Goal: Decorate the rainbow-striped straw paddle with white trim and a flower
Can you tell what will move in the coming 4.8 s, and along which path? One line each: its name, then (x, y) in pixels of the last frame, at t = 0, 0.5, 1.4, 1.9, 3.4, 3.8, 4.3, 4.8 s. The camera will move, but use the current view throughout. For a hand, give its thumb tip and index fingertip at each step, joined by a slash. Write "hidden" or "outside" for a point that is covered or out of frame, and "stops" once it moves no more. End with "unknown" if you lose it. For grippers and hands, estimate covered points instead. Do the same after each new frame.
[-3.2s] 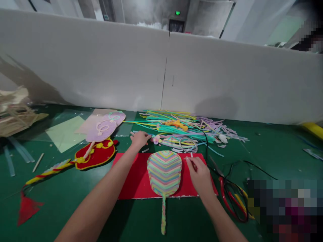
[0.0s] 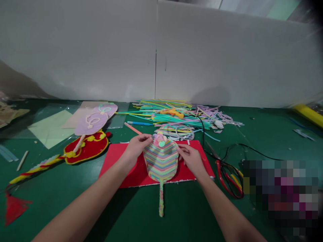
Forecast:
small pastel flower: (160, 141) (162, 144) (165, 149) (164, 149) (161, 146) stops
thin white tape roll: (185, 133) (185, 133) (185, 133) (185, 133) (165, 122) (171, 126) (170, 122) (171, 125)
left hand: (153, 138)/(153, 140) (153, 142)/(153, 138) (163, 152)/(167, 142) (163, 152)/(166, 143) (158, 127)/(160, 126) (164, 133)/(164, 137) (161, 131)/(166, 129) (162, 131)/(163, 138)
right hand: (177, 148)/(176, 146) (177, 148)/(176, 147) (177, 151)/(175, 149) (181, 147)/(179, 148) (173, 113)/(164, 119) (176, 112)/(173, 118) (169, 121)/(169, 122) (181, 107)/(173, 113)

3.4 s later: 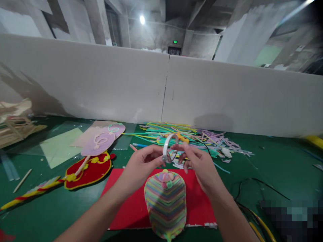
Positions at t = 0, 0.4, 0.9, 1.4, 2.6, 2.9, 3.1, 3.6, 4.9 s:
thin white tape roll: (172, 149) (179, 153) (180, 150) (179, 152) (177, 158) (178, 155) (180, 156) (179, 152) (178, 156)
left hand: (167, 158)/(169, 157) (172, 164)/(172, 168) (170, 163)/(175, 160) (171, 163)/(171, 170) (174, 167)/(179, 170) (173, 166)/(178, 169) (174, 168)/(177, 172) (174, 162)/(177, 165) (176, 170)/(178, 169)
right hand: (182, 145)/(173, 148) (185, 145)/(182, 149) (178, 154)/(178, 154) (191, 141)/(182, 145) (180, 149)/(175, 154) (183, 144)/(175, 148) (186, 145)/(181, 146) (184, 144)/(181, 155) (183, 146)/(178, 145)

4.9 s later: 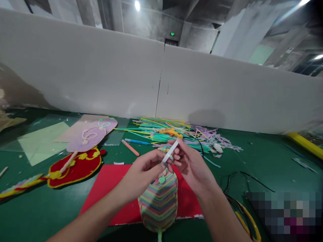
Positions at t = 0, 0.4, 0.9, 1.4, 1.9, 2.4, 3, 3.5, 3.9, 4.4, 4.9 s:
thin white tape roll: (171, 152) (169, 153) (168, 154) (170, 150) (176, 154) (191, 191) (176, 195) (185, 231) (190, 240) (201, 163) (190, 154)
short strip of white tape: hidden hidden hidden hidden hidden hidden hidden hidden hidden (153, 183) (162, 177)
left hand: (167, 166)/(170, 166) (162, 169)/(168, 170) (161, 172)/(167, 169) (160, 165)/(169, 158) (165, 161)/(164, 164) (162, 194)/(165, 195) (159, 205)/(165, 203) (160, 201)/(163, 206) (157, 206)/(163, 211) (146, 189)/(148, 193) (154, 182)/(156, 189)
right hand: (176, 142)/(170, 141) (178, 139)/(170, 141) (176, 142)/(170, 142) (182, 138)/(174, 143) (186, 148)/(182, 153) (203, 187)/(203, 199) (175, 195)/(166, 192) (179, 200)/(176, 200) (191, 199)/(186, 202) (209, 158)/(209, 156) (173, 175)/(168, 178)

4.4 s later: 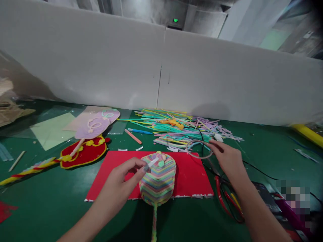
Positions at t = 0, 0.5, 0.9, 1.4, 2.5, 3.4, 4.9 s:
thin white tape roll: (200, 149) (186, 145) stops
short strip of white tape: (153, 163) (161, 156) (168, 149) (166, 151) (164, 149) (160, 151) (159, 148)
left hand: (147, 167)/(148, 171) (154, 160)/(155, 166) (161, 152)/(162, 159) (162, 153)/(163, 158) (159, 155)/(164, 156) (157, 154)/(161, 151) (156, 150)/(159, 150)
right hand: (208, 144)/(207, 143) (171, 155)/(167, 158) (173, 150)/(172, 148) (173, 148)/(170, 151) (173, 151)/(167, 150) (171, 157)/(161, 151) (168, 158)/(157, 149)

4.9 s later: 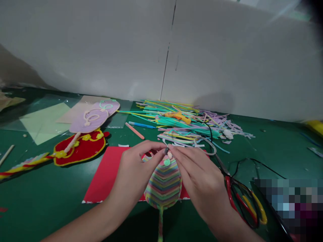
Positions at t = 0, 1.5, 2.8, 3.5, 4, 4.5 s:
short strip of white tape: (168, 148) (172, 152) (171, 155) stops
left hand: (164, 150)/(167, 150) (169, 154)/(173, 154) (169, 157)/(172, 158) stops
right hand: (181, 161)/(167, 149) (175, 151)/(173, 156) (182, 160)/(171, 155) (181, 161)/(171, 157) stops

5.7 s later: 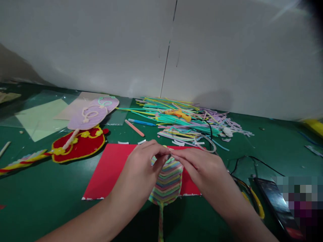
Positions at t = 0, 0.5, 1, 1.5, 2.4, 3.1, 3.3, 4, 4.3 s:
short strip of white tape: (170, 153) (171, 152) (173, 152) (183, 148) (193, 145) (198, 140) (204, 142) (207, 155) hidden
left hand: (166, 154)/(170, 159) (168, 155)/(170, 158) (169, 154)/(172, 156) (172, 156)/(177, 157) (174, 157)/(177, 159) (174, 160)/(178, 164) (175, 159)/(178, 163) (177, 154)/(181, 152) (176, 159)/(187, 143)
right hand: (181, 158)/(169, 156) (177, 161)/(169, 153) (180, 156)/(172, 152) (189, 147)/(181, 147) (194, 142)/(188, 141) (196, 140)/(190, 141) (201, 138)/(200, 142) (205, 134)/(203, 135) (201, 146)/(203, 140)

